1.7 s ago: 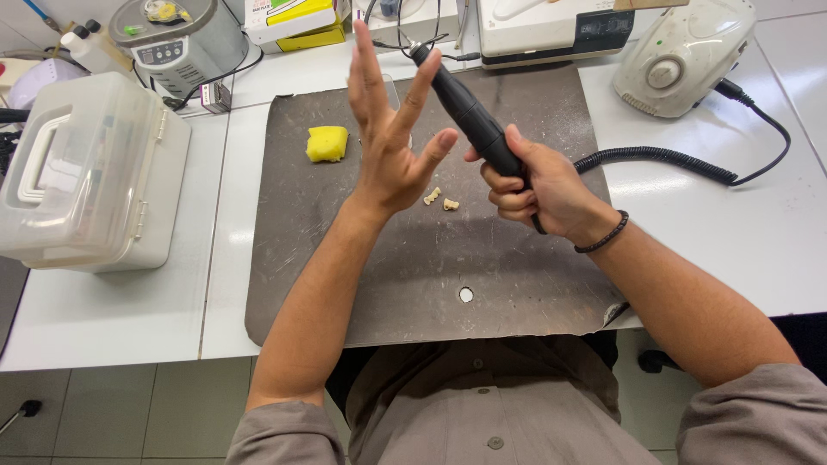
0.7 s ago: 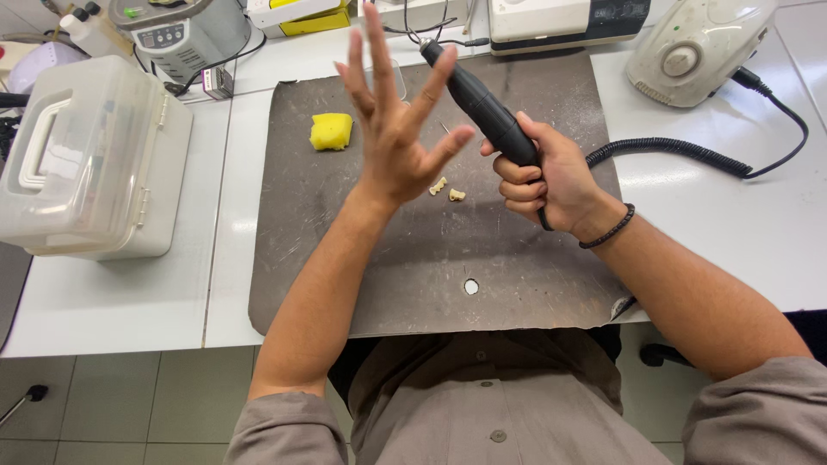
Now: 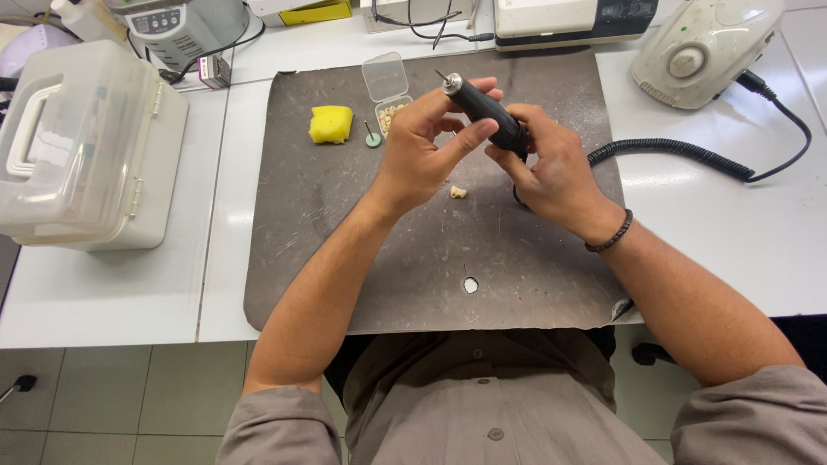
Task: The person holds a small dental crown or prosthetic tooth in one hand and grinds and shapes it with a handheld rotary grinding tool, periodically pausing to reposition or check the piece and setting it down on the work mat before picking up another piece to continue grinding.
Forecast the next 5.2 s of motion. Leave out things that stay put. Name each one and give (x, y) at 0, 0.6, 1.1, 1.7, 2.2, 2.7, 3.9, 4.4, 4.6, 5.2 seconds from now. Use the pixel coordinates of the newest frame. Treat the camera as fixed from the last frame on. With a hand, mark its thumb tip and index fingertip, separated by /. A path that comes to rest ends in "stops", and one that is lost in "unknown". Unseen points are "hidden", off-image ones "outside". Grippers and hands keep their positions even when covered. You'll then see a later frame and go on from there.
black rotary grinding handpiece: (488, 114) (523, 144) (622, 89) (629, 104) (590, 132) (605, 132) (649, 140) (641, 147) stops
small ivory dental crown piece: (459, 192) (459, 192) (459, 192) (486, 115) (503, 133) (504, 126) (502, 136) stops
left hand: (490, 132)/(490, 88) (516, 160)/(536, 143) (459, 205)/(465, 177) (466, 117)/(477, 109) (485, 132)/(495, 124) (490, 140)/(496, 118) (490, 147)/(498, 127) stops
right hand: (484, 151)/(496, 118) (561, 96)/(506, 152) (601, 80)/(595, 89) (634, 87)/(584, 50) (513, 137)/(557, 97) (549, 116)/(565, 72) (531, 137)/(540, 121) (526, 138)/(533, 123) stops

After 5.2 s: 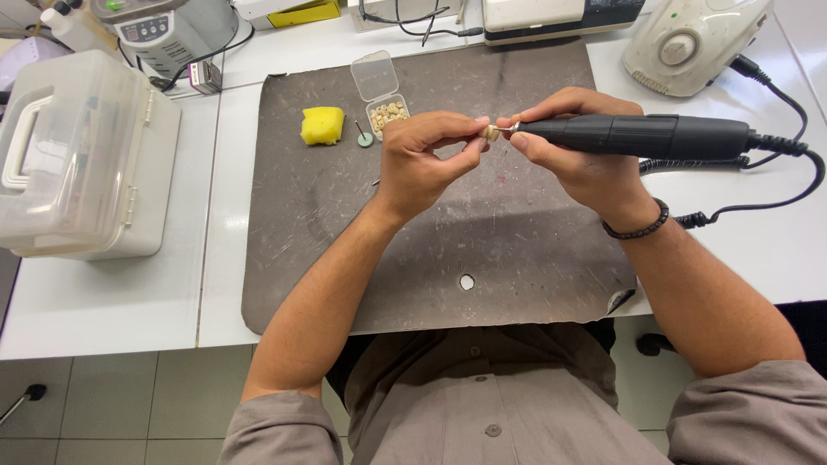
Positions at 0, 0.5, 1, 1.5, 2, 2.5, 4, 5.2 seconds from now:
black rotary grinding handpiece: (633, 136) (638, 141) (634, 145) (622, 155) stops

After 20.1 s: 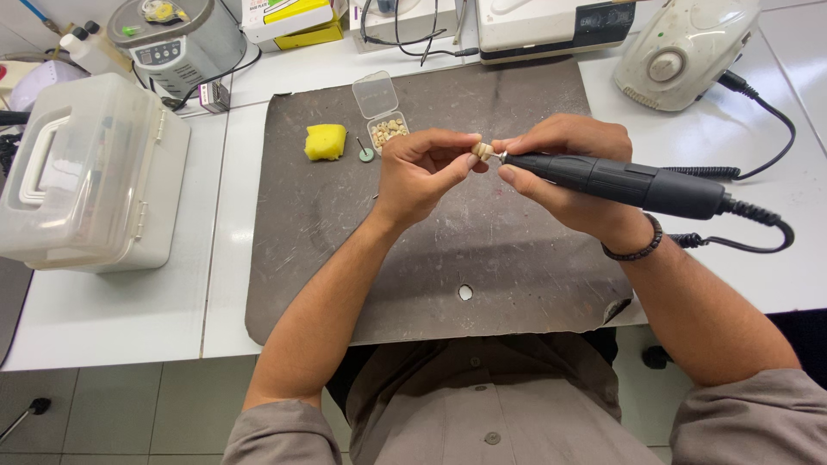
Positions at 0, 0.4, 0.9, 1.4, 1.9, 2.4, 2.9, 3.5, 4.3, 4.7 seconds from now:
black rotary grinding handpiece: (614, 181) (615, 181) (612, 160) (573, 198) (563, 201) (587, 186) (658, 129) (519, 181) (511, 193) (576, 171)
left hand: (470, 159)/(476, 141) (471, 160)/(477, 141) (480, 166)/(484, 153) (479, 169)/(483, 151) (474, 148)/(488, 143) (474, 161)/(477, 150) (473, 163)/(476, 159) (470, 157)/(514, 142) (470, 156)/(520, 168) (462, 155)/(478, 135)
right hand: (504, 172)/(511, 152) (507, 164)/(516, 146) (531, 121)/(532, 100) (493, 163)/(508, 124) (493, 157)/(509, 120) (518, 146)/(514, 125) (599, 103)/(553, 147) (472, 214)/(486, 252) (467, 235)/(490, 274) (508, 187)/(499, 218)

